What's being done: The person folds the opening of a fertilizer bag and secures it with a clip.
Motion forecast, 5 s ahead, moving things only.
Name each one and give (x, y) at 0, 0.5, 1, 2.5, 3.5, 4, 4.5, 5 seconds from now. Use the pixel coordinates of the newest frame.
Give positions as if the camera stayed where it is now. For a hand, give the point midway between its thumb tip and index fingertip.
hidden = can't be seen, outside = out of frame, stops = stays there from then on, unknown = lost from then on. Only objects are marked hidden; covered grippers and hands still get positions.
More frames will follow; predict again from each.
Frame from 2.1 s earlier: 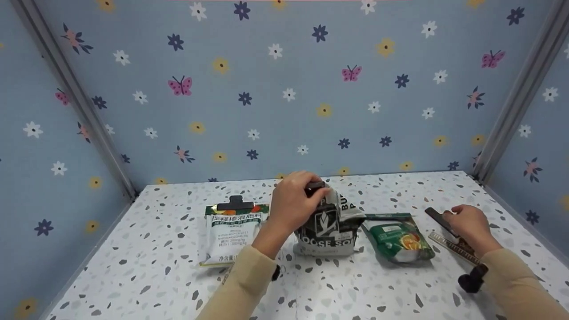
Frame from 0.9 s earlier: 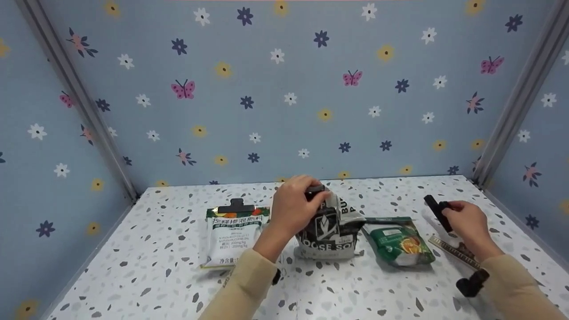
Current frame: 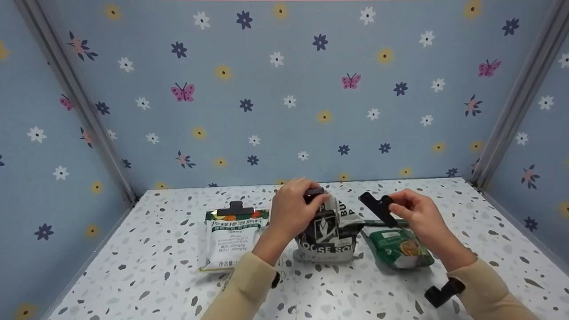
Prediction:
black plastic bag clip: (378, 207) (354, 210) (341, 209) (330, 199) stops
black and white loose soil bag: (326, 229) (327, 230) (326, 230) (323, 221) (320, 224) (319, 228) (320, 227) (313, 224)
left hand: (318, 189) (319, 189) (322, 186) (291, 204) (289, 207) (292, 211) (298, 215) (330, 212)
right hand: (380, 199) (354, 202) (341, 198) (343, 210) (336, 218) (335, 222) (338, 224) (359, 216)

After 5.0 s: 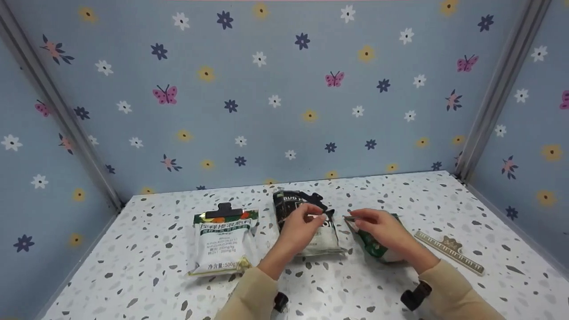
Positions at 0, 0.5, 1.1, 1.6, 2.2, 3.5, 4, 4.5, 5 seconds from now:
green fertilizer pouch: (379, 241) (383, 237) (384, 236) (383, 235) (381, 237) (377, 222) (376, 223) (367, 225) (370, 226)
left hand: (318, 210) (349, 208) (351, 209) (345, 204) (346, 198) (360, 191) (358, 196) stops
right hand: (346, 212) (388, 208) (392, 209) (398, 205) (400, 199) (409, 193) (409, 191) (374, 195) (373, 200)

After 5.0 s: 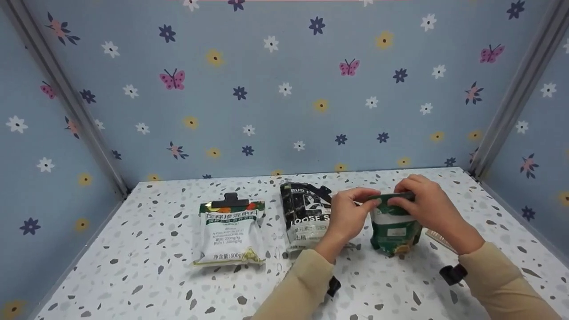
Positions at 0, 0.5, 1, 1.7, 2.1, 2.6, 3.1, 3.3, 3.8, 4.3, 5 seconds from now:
long metal crown-handled clip: (443, 242) (443, 242) (443, 242) (460, 251) (461, 251) (461, 233) (460, 212) (459, 207) (446, 200) (435, 196) (402, 205)
right hand: (385, 195) (410, 195) (423, 195) (448, 231) (451, 235) (455, 221) (465, 197) (462, 194) (446, 187) (435, 185) (406, 192)

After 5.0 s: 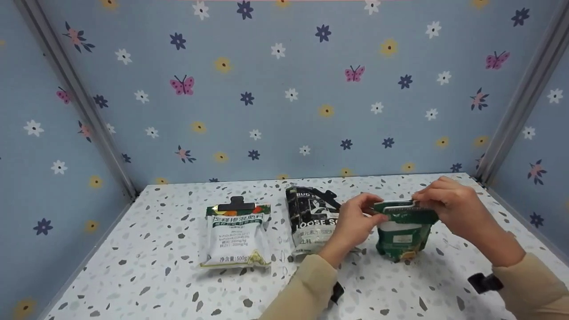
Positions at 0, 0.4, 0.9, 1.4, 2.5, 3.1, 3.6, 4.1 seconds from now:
green fertilizer pouch: (405, 231) (404, 232) (404, 232) (404, 230) (397, 220) (395, 217) (394, 219) hidden
long metal crown-handled clip: (408, 207) (405, 206) (408, 201) (399, 186) stops
right hand: (412, 196) (400, 196) (411, 189) (424, 197) (412, 208) stops

